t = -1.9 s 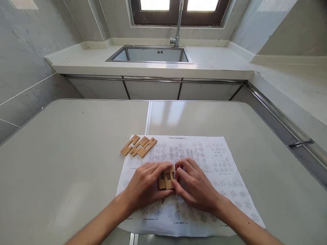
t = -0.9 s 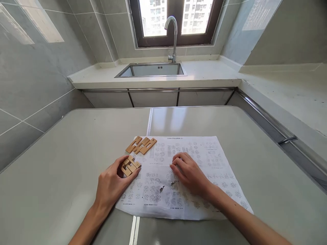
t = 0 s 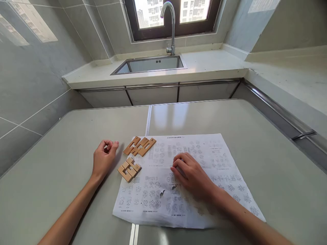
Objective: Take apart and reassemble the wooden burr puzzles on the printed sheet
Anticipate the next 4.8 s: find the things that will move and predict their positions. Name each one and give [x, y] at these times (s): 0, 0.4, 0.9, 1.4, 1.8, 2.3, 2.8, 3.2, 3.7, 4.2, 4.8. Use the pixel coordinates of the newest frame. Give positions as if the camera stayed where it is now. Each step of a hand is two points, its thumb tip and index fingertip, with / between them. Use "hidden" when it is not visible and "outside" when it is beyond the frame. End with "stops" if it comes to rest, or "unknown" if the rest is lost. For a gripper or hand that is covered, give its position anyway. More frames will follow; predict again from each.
left hand: [118, 143]/[113, 149] [119, 148]/[107, 155] [119, 148]/[107, 156] [120, 148]/[109, 156] [120, 148]/[109, 156] [120, 148]/[109, 157] [120, 148]/[109, 156] [120, 148]/[109, 156] [121, 148]/[109, 156] [121, 148]/[110, 156] [135, 149]/[129, 149]
right hand: [173, 167]/[174, 172] [175, 165]/[176, 171] [175, 167]/[183, 177] [176, 167]/[186, 177] stops

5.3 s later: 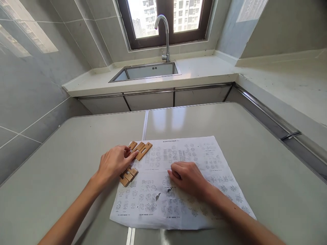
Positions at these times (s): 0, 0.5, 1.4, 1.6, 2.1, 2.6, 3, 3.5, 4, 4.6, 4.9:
flat wooden slat with closed slot: [144, 151] [146, 151] [158, 158] [166, 163] [167, 166] [167, 167] [166, 167] [173, 161] [178, 151] [179, 148] [177, 153]
flat notched wooden slat: [138, 149] [141, 148] [153, 154] [160, 157] [161, 163] [161, 163] [161, 163] [162, 162] [165, 168] [170, 159] [168, 163]
flat notched wooden slat: [131, 147] [136, 144] [150, 148] [156, 152] [155, 158] [155, 158] [155, 158] [157, 155] [155, 157] stops
pale notched wooden block: [124, 180] [124, 180] [124, 180] [124, 180] [127, 177] [127, 175] [132, 163] [127, 162] stops
pale notched wooden block: [128, 176] [128, 176] [128, 176] [128, 176] [131, 174] [130, 171] [135, 160] [130, 158] stops
pale notched wooden block: [133, 171] [133, 171] [133, 171] [133, 171] [134, 170] [133, 167] [138, 157] [134, 154] stops
left hand: [137, 153]/[131, 156] [146, 150]/[135, 154] [155, 158]/[147, 158] [163, 161]/[153, 163] [140, 175]/[134, 158] [138, 169]/[132, 154] [143, 158]/[139, 147] [157, 164]/[156, 162] [166, 172]/[160, 171] [165, 158]/[162, 171] [163, 161]/[163, 173]
right hand: [173, 170]/[180, 178] [172, 170]/[181, 177] [172, 169]/[181, 177] [174, 166]/[182, 175] [167, 173]/[168, 154] [167, 176]/[166, 156] [165, 178]/[167, 155] [171, 170]/[173, 150] [175, 159]/[182, 142] [181, 156]/[181, 143] [183, 159]/[177, 145]

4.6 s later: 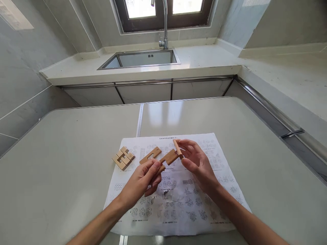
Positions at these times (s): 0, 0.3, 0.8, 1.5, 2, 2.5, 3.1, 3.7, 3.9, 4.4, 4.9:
flat wooden slat with closed slot: [178, 149] [175, 154] [164, 170] [165, 172] [163, 172] [164, 183] [162, 181] [154, 163] [155, 161] [155, 157] [154, 158]
flat notched wooden slat: [167, 161] [165, 165] [165, 170] [166, 172] [165, 173] [165, 181] [163, 177] [154, 162] [154, 161] [155, 160] [156, 163]
flat notched wooden slat: [150, 156] [150, 156] [150, 156] [150, 156] [150, 156] [148, 160] [160, 156] [186, 160] [184, 163] [181, 162] [173, 163]
left hand: [162, 160]/[158, 175] [159, 163]/[158, 176] [159, 167]/[159, 178] [159, 169]/[160, 181] [158, 170]/[162, 180] [157, 179]/[162, 190] [156, 178]/[168, 183] [152, 164]/[159, 173] [152, 163]/[160, 171] [152, 161]/[160, 165] [154, 164]/[162, 170]
right hand: [180, 159]/[180, 143] [183, 163]/[175, 145] [169, 189]/[164, 158] [167, 193]/[163, 158] [171, 189]/[162, 156] [161, 164]/[151, 155] [160, 157]/[159, 160] [182, 152]/[181, 155] [184, 154]/[181, 160] [184, 157]/[183, 162] [175, 166]/[177, 170]

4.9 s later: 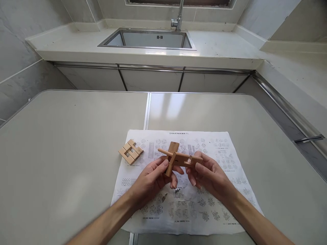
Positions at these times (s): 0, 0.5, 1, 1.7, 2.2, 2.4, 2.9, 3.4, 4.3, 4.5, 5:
flat wooden slat with closed slot: [170, 154] [169, 157] [168, 157] [186, 163] [185, 170] [187, 171] [187, 155] [219, 136] [222, 136] stops
flat notched wooden slat: [172, 159] [174, 165] [174, 165] [179, 170] [180, 170] [181, 172] [189, 151] [218, 136] [222, 135] stops
flat notched wooden slat: [188, 161] [187, 159] [185, 158] [178, 162] [177, 166] [178, 168] [188, 151] [218, 135] [221, 133] stops
left hand: [171, 161]/[178, 167] [174, 165]/[179, 175] [174, 165]/[178, 175] [178, 171]/[181, 183] [177, 180]/[175, 190] [177, 181]/[175, 192] [172, 168]/[175, 188] [175, 171]/[175, 187] [177, 174]/[175, 189] [179, 177]/[175, 190] [145, 156]/[139, 151]
right hand: [194, 164]/[194, 169] [193, 163]/[191, 168] [193, 161]/[184, 164] [186, 168]/[176, 169] [186, 174]/[182, 182] [189, 176]/[183, 186] [196, 162]/[192, 174] [216, 143]/[216, 143] [223, 140]/[228, 140] [224, 140]/[228, 139] [215, 144]/[216, 145]

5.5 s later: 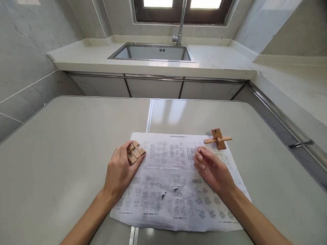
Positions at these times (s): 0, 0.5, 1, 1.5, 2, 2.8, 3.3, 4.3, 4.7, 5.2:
pale notched wooden block: [131, 157] [161, 168] [168, 169] [168, 165] [172, 170] [164, 158] [164, 159] [172, 173] [171, 171] [173, 177]
pale notched wooden block: [135, 152] [166, 166] [173, 168] [173, 170] [173, 169] [173, 169] [177, 164] [175, 173] [175, 171] [176, 179]
pale notched wooden block: [139, 148] [171, 163] [179, 168] [183, 160] [172, 168] [162, 155] [163, 155] [168, 169] [168, 165] [171, 175]
left hand: [143, 154]/[134, 142] [168, 171]/[168, 153] [173, 183]/[171, 157] [175, 183]/[171, 155] [180, 193]/[175, 160] [172, 174]/[163, 150] [172, 173]/[164, 149] [177, 187]/[176, 162] [179, 190]/[175, 159] [179, 200]/[182, 165]
right hand: [202, 150]/[202, 154] [193, 157]/[193, 161] [177, 179]/[182, 172] [186, 172]/[183, 163] [182, 175]/[178, 167] [178, 175]/[178, 165] [182, 171]/[176, 161] [182, 176]/[176, 171] [183, 172]/[177, 164] [181, 178]/[182, 186]

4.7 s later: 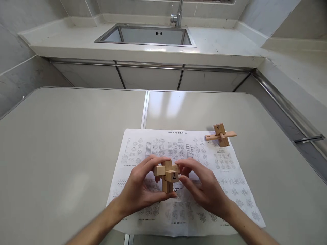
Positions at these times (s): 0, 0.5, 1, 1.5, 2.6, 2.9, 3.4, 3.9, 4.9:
pale notched wooden block: [168, 178] [170, 186] [180, 156] [199, 140] [200, 136] stops
pale notched wooden block: [172, 176] [174, 187] [178, 158] [200, 141] [201, 138] stops
pale notched wooden block: [165, 170] [167, 183] [180, 154] [199, 139] [199, 136] stops
left hand: [178, 197]/[172, 162] [178, 210]/[181, 170] [171, 184]/[167, 152] [170, 177]/[171, 165] [170, 174]/[171, 173] [169, 173]/[171, 174] stops
right hand: [182, 177]/[175, 166] [180, 184]/[181, 192] [187, 159]/[184, 171] [203, 143]/[201, 148] [183, 162]/[184, 166] [178, 169]/[179, 176] stops

